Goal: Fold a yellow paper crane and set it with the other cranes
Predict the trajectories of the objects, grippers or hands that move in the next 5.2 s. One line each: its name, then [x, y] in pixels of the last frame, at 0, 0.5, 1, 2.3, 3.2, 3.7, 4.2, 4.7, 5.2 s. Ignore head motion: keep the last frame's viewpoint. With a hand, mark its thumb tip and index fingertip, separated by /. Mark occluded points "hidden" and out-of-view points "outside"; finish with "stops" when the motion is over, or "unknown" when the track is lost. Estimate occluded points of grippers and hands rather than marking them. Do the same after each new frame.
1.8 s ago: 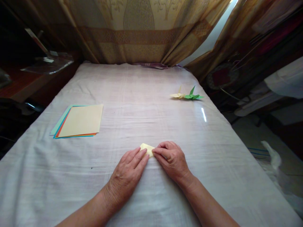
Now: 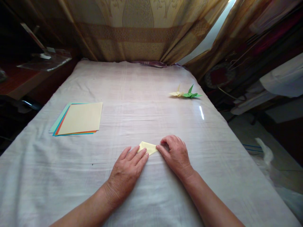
folded yellow origami paper: [148, 148] [145, 148] [146, 149] [149, 148] [147, 141] [148, 143] [146, 146] [144, 147] [145, 148]
left hand: [142, 163]/[148, 156] [147, 168]/[150, 154] [141, 173]/[145, 159] [143, 156]/[143, 150] [141, 136]/[142, 129] [144, 144]/[142, 128] [144, 140]/[144, 141] [144, 140]/[141, 130] [143, 137]/[139, 130]
right hand: [158, 145]/[161, 145] [152, 144]/[154, 134] [157, 144]/[156, 133] [165, 149]/[161, 146] [159, 138]/[158, 140] [159, 137]/[158, 139] [153, 143]/[153, 139] [151, 144]/[149, 137] [151, 149]/[149, 136]

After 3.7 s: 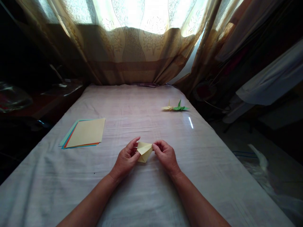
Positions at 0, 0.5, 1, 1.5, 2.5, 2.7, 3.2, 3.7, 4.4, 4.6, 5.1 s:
folded yellow origami paper: [144, 151] [142, 154] [140, 154] [141, 156] [148, 149] [149, 148] [150, 147] [150, 148] [149, 147] [149, 146] [149, 144]
left hand: [140, 152]/[139, 138] [140, 147]/[141, 150] [140, 147]/[138, 140] [139, 145]/[136, 140] [143, 142]/[155, 130] [146, 140]/[157, 131] [145, 154]/[148, 150] [146, 151]/[146, 143] [143, 146]/[144, 140] [142, 142]/[144, 141] [144, 139]/[145, 138]
right hand: [153, 145]/[153, 147] [148, 151]/[148, 148] [146, 152]/[145, 146] [147, 156]/[145, 145] [160, 153]/[152, 142] [157, 150]/[152, 149] [154, 150]/[154, 151] [155, 147]/[154, 150] [153, 137]/[153, 140] stops

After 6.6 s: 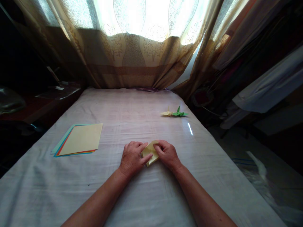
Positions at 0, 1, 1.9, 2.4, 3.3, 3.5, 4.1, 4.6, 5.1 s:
left hand: [151, 155]/[148, 145] [151, 160]/[155, 153] [148, 146]/[150, 145] [149, 147]/[148, 147] [148, 148]/[147, 149] [149, 149]/[147, 150] stops
right hand: [155, 145]/[151, 145] [159, 145]/[156, 148] [159, 145]/[155, 146] [156, 145]/[156, 141] [160, 155]/[161, 147] [160, 155]/[161, 154] [159, 149]/[161, 154] [158, 150]/[160, 153] [156, 144]/[158, 148]

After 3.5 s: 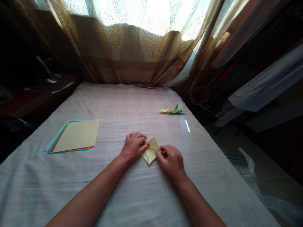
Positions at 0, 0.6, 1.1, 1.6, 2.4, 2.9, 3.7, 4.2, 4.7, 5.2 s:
right hand: [159, 151]/[159, 151] [158, 146]/[159, 151] [157, 147]/[159, 150] [155, 141]/[156, 144] [160, 144]/[157, 144] [156, 145]/[154, 146] [155, 147]/[154, 147] [153, 146]/[151, 146] [150, 143]/[149, 144] [149, 139]/[147, 141]

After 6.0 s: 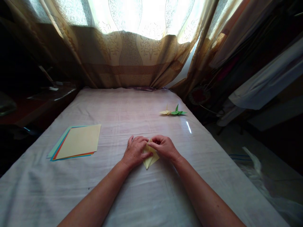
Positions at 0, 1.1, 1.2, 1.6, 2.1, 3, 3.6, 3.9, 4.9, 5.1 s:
left hand: [151, 154]/[150, 147] [151, 154]/[149, 149] [151, 154]/[149, 149] [150, 152]/[149, 149] [145, 151]/[147, 150] [147, 153]/[147, 150] [145, 159]/[148, 150] [147, 161]/[149, 149] [148, 163]/[149, 150] [147, 163]/[149, 150]
right hand: [148, 143]/[150, 145] [156, 135]/[155, 139] [157, 141]/[157, 145] [158, 147]/[157, 149] [154, 163]/[151, 158] [149, 173]/[144, 165] [153, 165]/[149, 161] [151, 162]/[148, 160] [151, 166]/[148, 166] [151, 170]/[146, 167]

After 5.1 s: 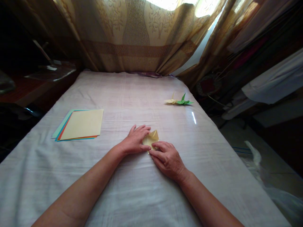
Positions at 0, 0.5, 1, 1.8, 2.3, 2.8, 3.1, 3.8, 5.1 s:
left hand: [149, 149]/[151, 137] [149, 149]/[151, 138] [143, 142]/[150, 137] [148, 147]/[151, 136] [146, 147]/[148, 136] [146, 147]/[147, 136] [147, 147]/[153, 141] [147, 156]/[155, 144] [146, 167]/[152, 155]
right hand: [153, 155]/[148, 152] [165, 142]/[162, 135] [157, 147]/[151, 143] [154, 155]/[154, 142] [154, 145]/[152, 139] [157, 135]/[156, 138] [157, 133]/[157, 135] [152, 142]/[148, 133] [157, 135]/[153, 126]

